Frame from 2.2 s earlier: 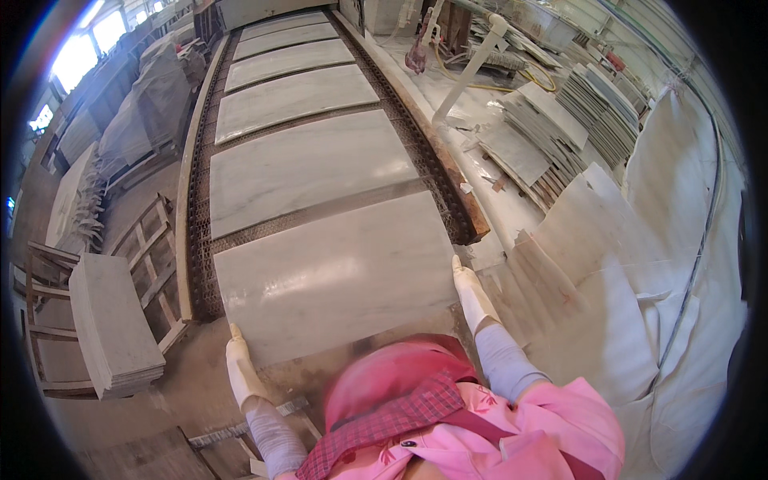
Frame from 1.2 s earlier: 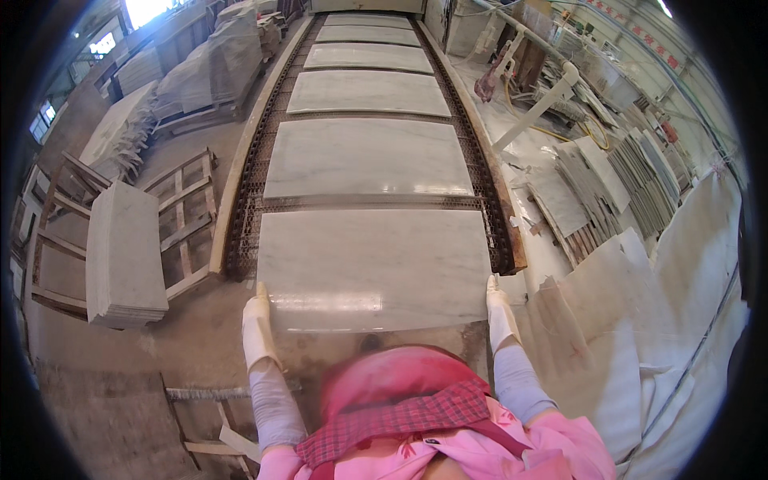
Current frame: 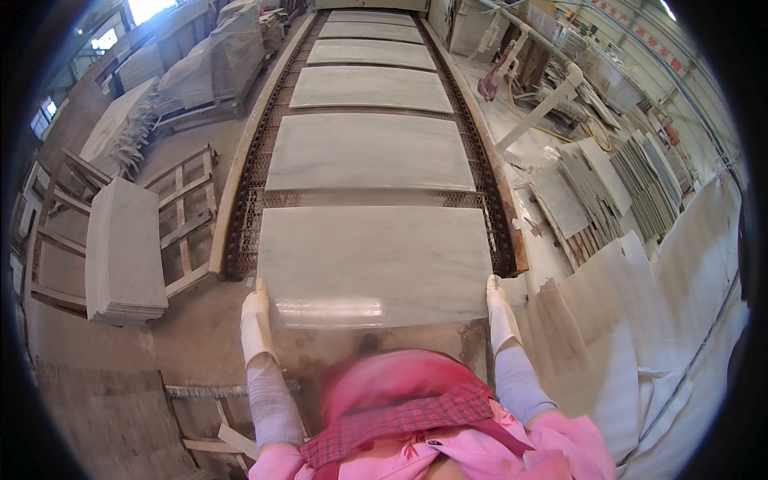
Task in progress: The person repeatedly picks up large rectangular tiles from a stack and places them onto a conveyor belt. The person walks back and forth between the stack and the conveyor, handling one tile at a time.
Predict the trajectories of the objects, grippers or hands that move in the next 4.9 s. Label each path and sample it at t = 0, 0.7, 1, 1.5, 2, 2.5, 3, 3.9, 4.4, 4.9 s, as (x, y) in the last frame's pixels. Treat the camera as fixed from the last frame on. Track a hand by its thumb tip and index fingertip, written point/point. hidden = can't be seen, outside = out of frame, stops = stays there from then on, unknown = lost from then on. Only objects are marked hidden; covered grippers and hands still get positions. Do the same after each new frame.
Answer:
large white marble tile: (376, 265) (378, 264) (362, 251) stops
left hand: (259, 278)/(259, 297) (255, 280)/(258, 294) (240, 311)/(255, 312) (257, 355)/(274, 347) (286, 370)/(301, 377) (280, 381)/(298, 383) (320, 437)/(337, 432) outside/(398, 477) outside (495, 467)/(490, 461)
right hand: (489, 274)/(490, 289) (490, 280)/(487, 285) (494, 298)/(483, 302) (475, 320)/(469, 326) (477, 319)/(470, 328) (473, 311)/(468, 320) (475, 307)/(476, 314) (425, 319)/(426, 324) (351, 408)/(356, 397) outside

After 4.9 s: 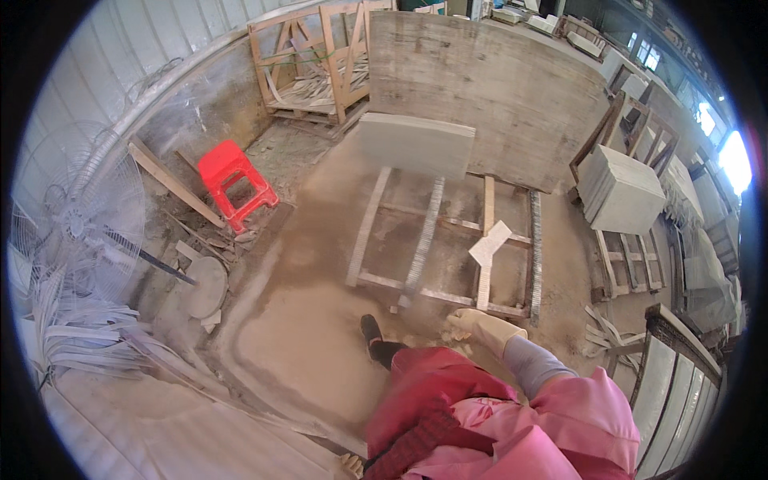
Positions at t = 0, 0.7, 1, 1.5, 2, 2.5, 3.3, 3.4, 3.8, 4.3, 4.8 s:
large white marble tile: (415, 149) (415, 149) (415, 149) (415, 149) (415, 149) (415, 149) (415, 149) (412, 149) (409, 167) (409, 167) (410, 175)
left hand: (333, 450)/(344, 448) (263, 358)/(275, 362) (254, 344)/(266, 351) (241, 243)/(244, 254) (287, 195)/(289, 200) (330, 153)/(330, 162) (345, 133)/(341, 137) (344, 137)/(337, 138) (340, 135)/(341, 141) (352, 131)/(353, 136) (353, 152)/(357, 150)
right hand: (450, 318)/(450, 322) (371, 250)/(378, 256) (380, 259)/(384, 260) (382, 214)/(382, 222) (406, 226)/(400, 236) (437, 166)/(439, 180) (471, 153)/(480, 162) (470, 152)/(480, 160) (471, 140)/(473, 152) (475, 155)/(477, 164) (477, 158)/(475, 158)

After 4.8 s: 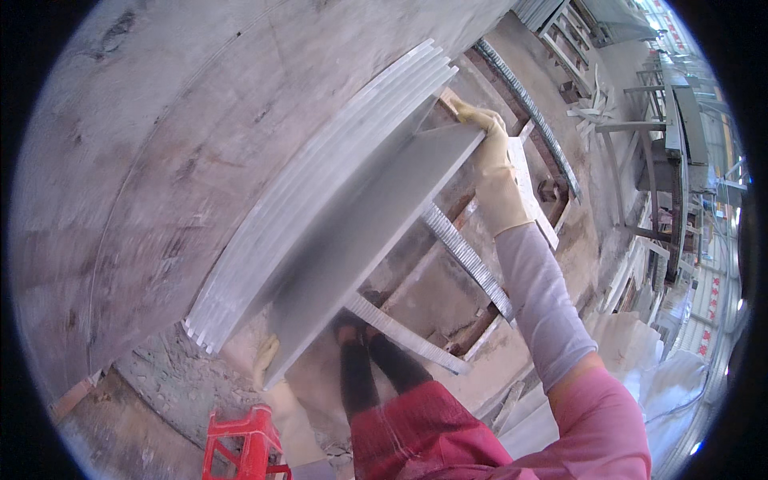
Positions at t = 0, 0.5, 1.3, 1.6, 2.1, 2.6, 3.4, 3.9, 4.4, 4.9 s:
large white marble tile: (366, 240) (365, 371) (452, 460) outside outside outside (565, 428) (618, 379) (650, 319) (662, 282)
left hand: (280, 358)/(275, 347) (241, 449)/(248, 449) outside outside outside outside (621, 400)/(622, 404) (665, 342)/(665, 345) (683, 273)/(683, 276) (692, 234)/(694, 238)
right hand: (480, 112)/(471, 111) (522, 255)/(506, 282) (643, 384)/(620, 402) (615, 457)/(609, 449) outside outside (584, 478)/(581, 475) (632, 429)/(628, 427) (666, 362)/(663, 361) (678, 329)/(675, 327)

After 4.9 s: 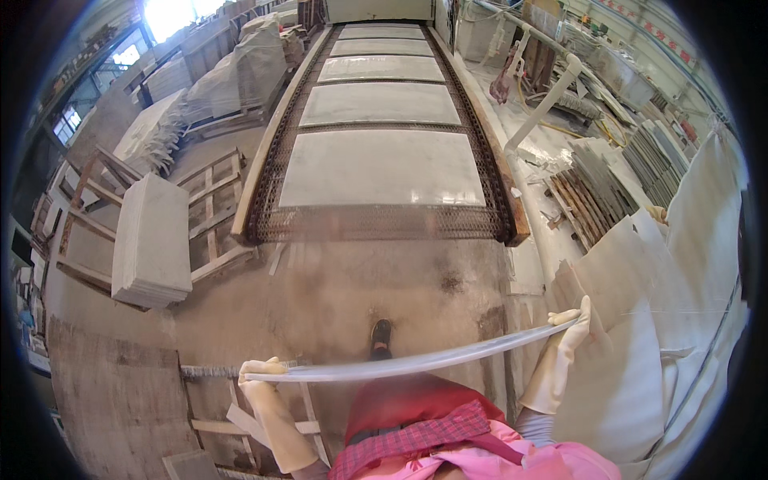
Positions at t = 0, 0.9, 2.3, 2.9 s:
large white marble tile: (414, 364) (375, 242) (379, 244) (383, 249)
left hand: (265, 365)/(265, 369) (265, 256)/(262, 253) (273, 263)/(269, 269) (279, 276)/(284, 295)
right hand: (592, 299)/(571, 320) (516, 207)/(500, 223) (491, 188)/(493, 198) (513, 250)/(514, 269)

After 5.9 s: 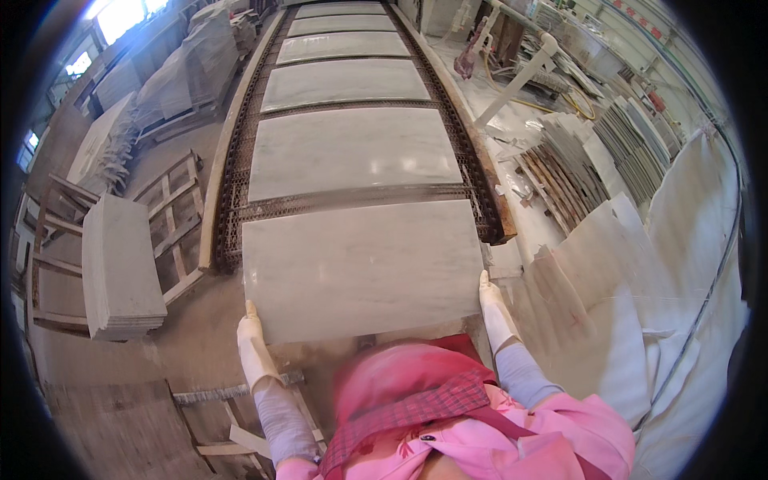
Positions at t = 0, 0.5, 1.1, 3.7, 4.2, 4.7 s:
large white marble tile: (364, 271) (363, 269) (362, 263) (360, 251) (359, 248) (356, 242)
right hand: (483, 271)/(480, 287) (482, 271)/(478, 288) (481, 268)/(478, 285) (478, 255)/(477, 272) (476, 253)/(476, 271) (477, 247)/(478, 265)

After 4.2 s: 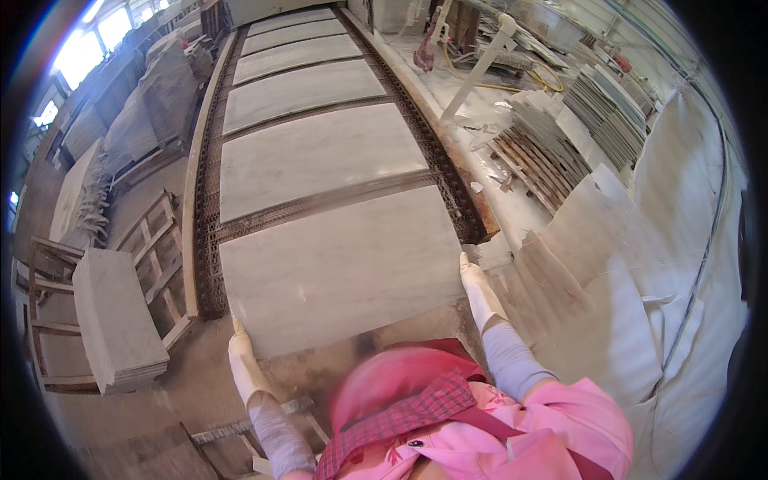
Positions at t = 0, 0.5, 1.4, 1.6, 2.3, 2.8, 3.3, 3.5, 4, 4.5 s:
right hand: (462, 253)/(465, 270) (462, 246)/(466, 263) (480, 280)/(464, 283) (476, 285)/(461, 292) (464, 286)/(459, 298) (456, 282)/(453, 292) (447, 293)/(455, 291) (451, 303)/(456, 306) (417, 326)/(423, 327) (366, 451)/(373, 443)

